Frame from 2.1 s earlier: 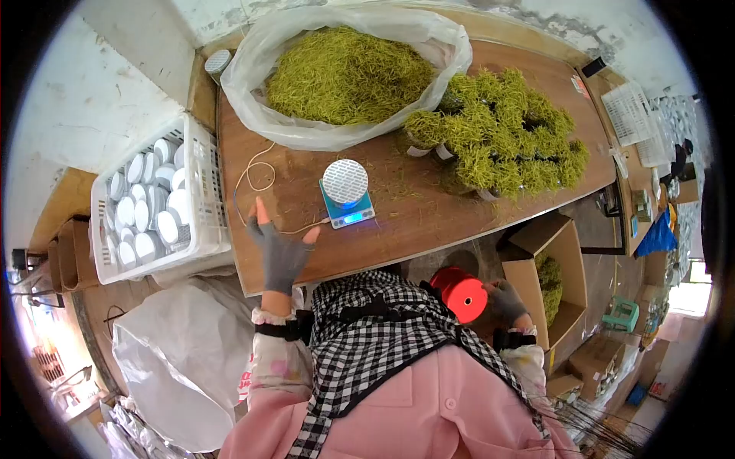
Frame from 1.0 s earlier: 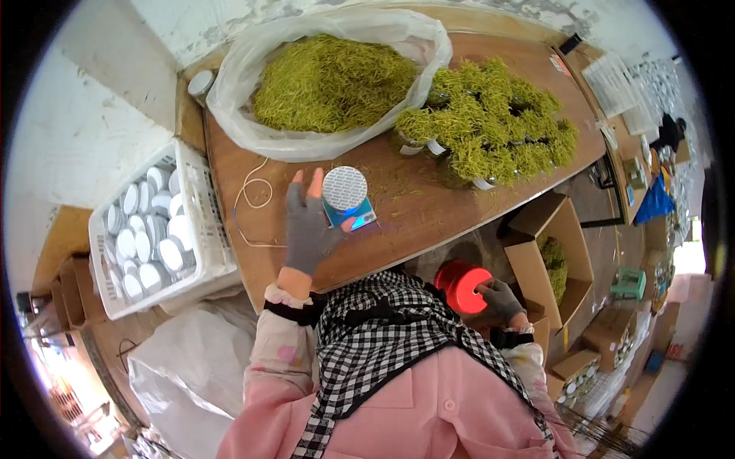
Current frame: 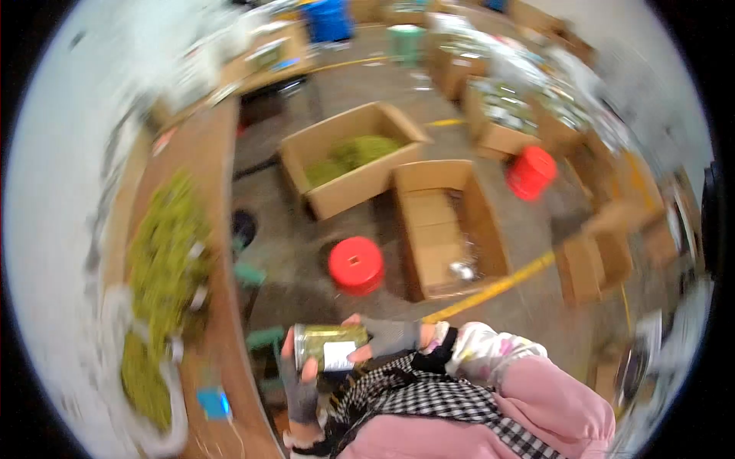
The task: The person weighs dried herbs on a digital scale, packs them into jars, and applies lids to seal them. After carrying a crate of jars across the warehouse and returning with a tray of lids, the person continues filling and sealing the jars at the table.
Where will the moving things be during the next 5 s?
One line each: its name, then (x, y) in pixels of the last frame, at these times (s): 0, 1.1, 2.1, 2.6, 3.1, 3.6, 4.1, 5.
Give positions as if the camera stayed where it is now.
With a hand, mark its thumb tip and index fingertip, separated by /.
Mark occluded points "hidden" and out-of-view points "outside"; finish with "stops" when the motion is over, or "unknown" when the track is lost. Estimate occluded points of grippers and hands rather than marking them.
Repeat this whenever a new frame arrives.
labelled herb jar with silver lid: (331, 348) (525, 227) hidden hidden hidden hidden hidden hidden
left hand: (312, 361)/(295, 330) (447, 266)/(430, 261) (507, 251)/(485, 248) (469, 288)/(450, 286) (417, 337)/(402, 333) (314, 391)/(305, 392) (244, 435)/(231, 435) (248, 436)/(242, 441)
right hand: (352, 358)/(339, 329) (534, 223)/(524, 228) (551, 203)/(547, 206) (519, 214)/(516, 217) (381, 309)/(373, 341) (287, 372)/(294, 390) (237, 364)/(236, 364) (209, 340)/(210, 322)

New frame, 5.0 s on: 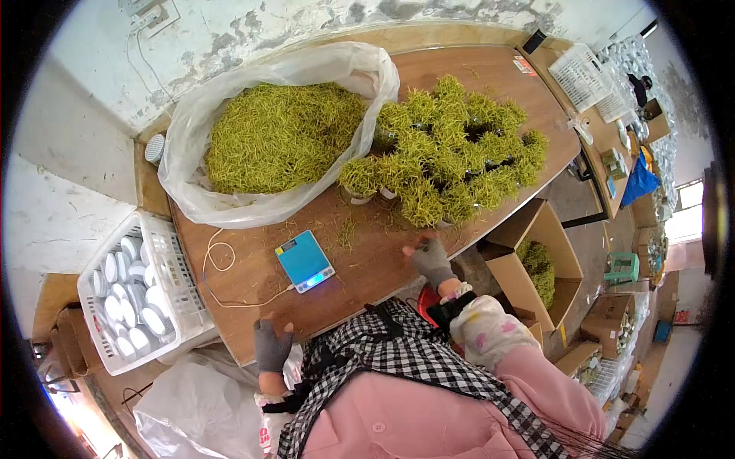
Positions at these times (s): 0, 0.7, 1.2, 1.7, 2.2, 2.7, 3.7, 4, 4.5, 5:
clear jar filled with dried herbs: (419, 208) (405, 227) (297, 253) (301, 248) (301, 248) (293, 251) stops
left hand: (290, 325)/(272, 312) (248, 334)/(232, 318) (255, 328)/(238, 310) (256, 323)/(240, 306) (256, 322)/(238, 302) (279, 274)/(266, 247) (241, 276)/(224, 257) (244, 282)/(227, 264) (280, 290)/(252, 253) (286, 285)/(259, 248)
right hand: (400, 248)/(412, 234) (380, 239)/(407, 218) (289, 278)/(308, 235) (331, 285)/(335, 269) (343, 282)/(348, 263) (300, 273)/(301, 242) (304, 175)/(310, 153) (312, 157)/(317, 149) (290, 148)/(306, 133) (292, 259)/(293, 246)

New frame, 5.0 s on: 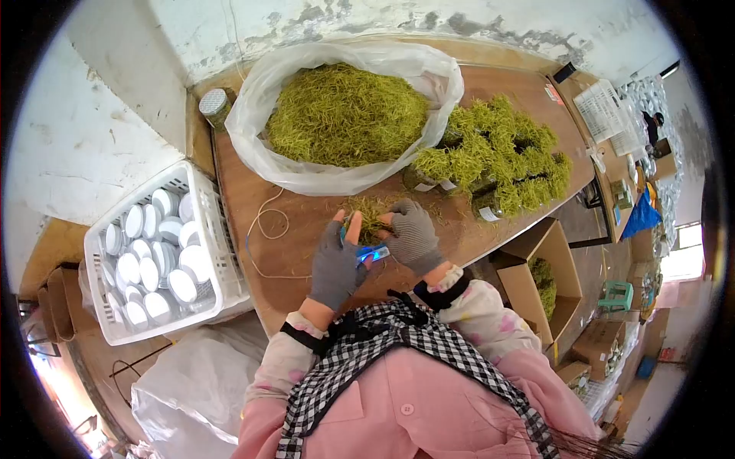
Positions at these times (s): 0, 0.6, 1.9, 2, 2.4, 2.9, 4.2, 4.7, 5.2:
left hand: (370, 252)/(354, 210) (371, 244)/(362, 214) (311, 278)/(290, 259) (315, 278)/(294, 258) (341, 269)/(324, 242) (327, 273)/(308, 247) (322, 274)/(302, 252) (332, 268)/(305, 238) (372, 243)/(369, 216)
right hand: (381, 226)/(383, 214) (377, 228)/(382, 219) (416, 257)/(416, 251) (417, 258)/(418, 251) (401, 229)/(404, 219) (378, 205)/(385, 200) (385, 191)/(388, 185) (408, 202)/(413, 180) (405, 218)/(386, 219)

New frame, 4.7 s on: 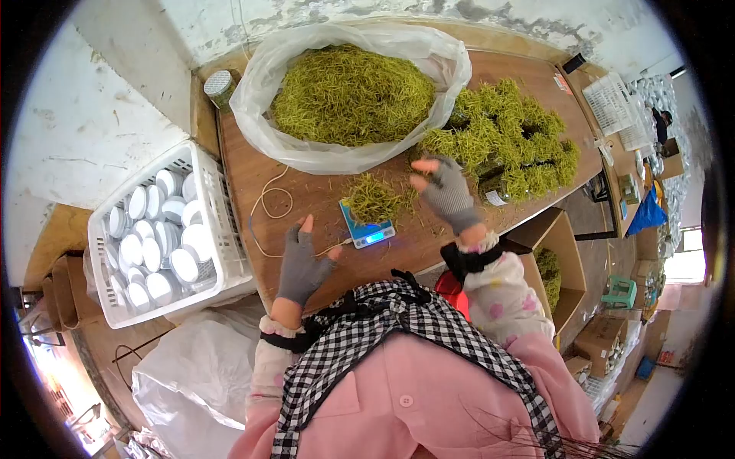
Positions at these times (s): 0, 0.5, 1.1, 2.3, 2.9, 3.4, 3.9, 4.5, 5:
round silver jar lid: hidden hidden hidden hidden (251, 243) (429, 204) (400, 191) (371, 189) (369, 190)
left hand: (335, 246)/(308, 215) (376, 222)/(373, 194) (380, 217)/(387, 199) (193, 247)/(169, 245) (240, 239)/(238, 240) (364, 249)/(329, 211) (382, 214)/(363, 182) (370, 222)/(339, 188) (356, 222)/(348, 201)
right hand: (413, 180)/(419, 158) (409, 194)/(390, 195) (386, 210)/(387, 172) (371, 213)/(374, 187) (374, 234)/(386, 171) (412, 213)/(431, 179) (392, 189)/(397, 179) (360, 196)/(374, 164) (356, 197)/(368, 165)

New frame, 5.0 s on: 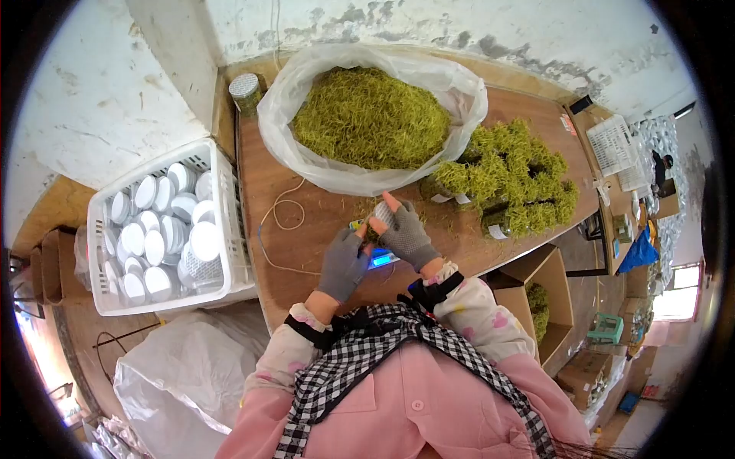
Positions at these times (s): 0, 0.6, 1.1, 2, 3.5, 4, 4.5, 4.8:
clear jar filled with dried herbs: (373, 231) (367, 233) (349, 234) (386, 246) (369, 264) outside hidden hidden
round silver jar lid: (386, 213) (376, 224) (385, 224) hidden (400, 267) (169, 451) hidden hidden
left hand: (371, 243)/(366, 222) (360, 238)/(359, 229) (317, 219)/(322, 212) (403, 265)/(357, 229) (369, 283)/(328, 262) outside (205, 369)/(172, 384) (234, 334)/(194, 337)
right hand: (374, 220)/(388, 190) (368, 232)/(375, 194) (362, 240)/(373, 191) (435, 203)/(402, 194) (403, 237)/(367, 234) (403, 269)/(409, 270) (438, 216)/(452, 199) (451, 190)/(473, 149)

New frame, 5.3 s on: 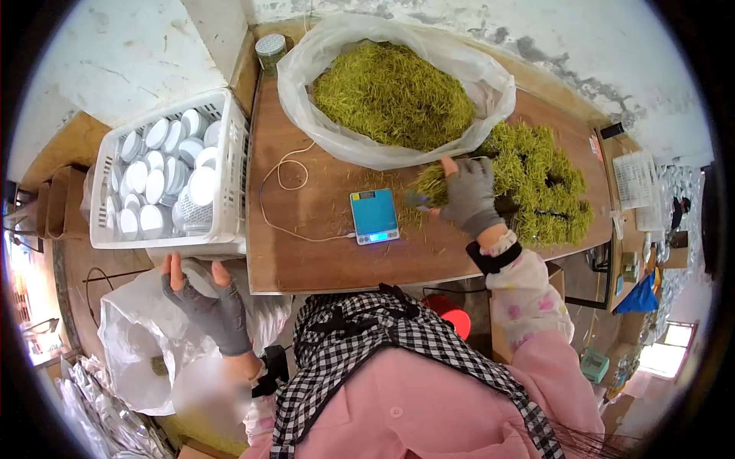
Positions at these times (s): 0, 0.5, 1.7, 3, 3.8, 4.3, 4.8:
clear jar filled with dried herbs: (431, 189) (378, 201) stops
left hand: (213, 261)/(174, 250) (234, 254)/(196, 235) (369, 219)/(357, 193) (351, 191)/(334, 163) (380, 221)/(373, 174) (377, 221)/(380, 189) (376, 228)/(374, 183)
right hand: (432, 205)/(451, 154) (386, 224)/(402, 161) (397, 222)/(410, 192) (393, 134)/(408, 130) (390, 199)/(394, 187) (393, 205)/(395, 194) (421, 168)/(421, 158)

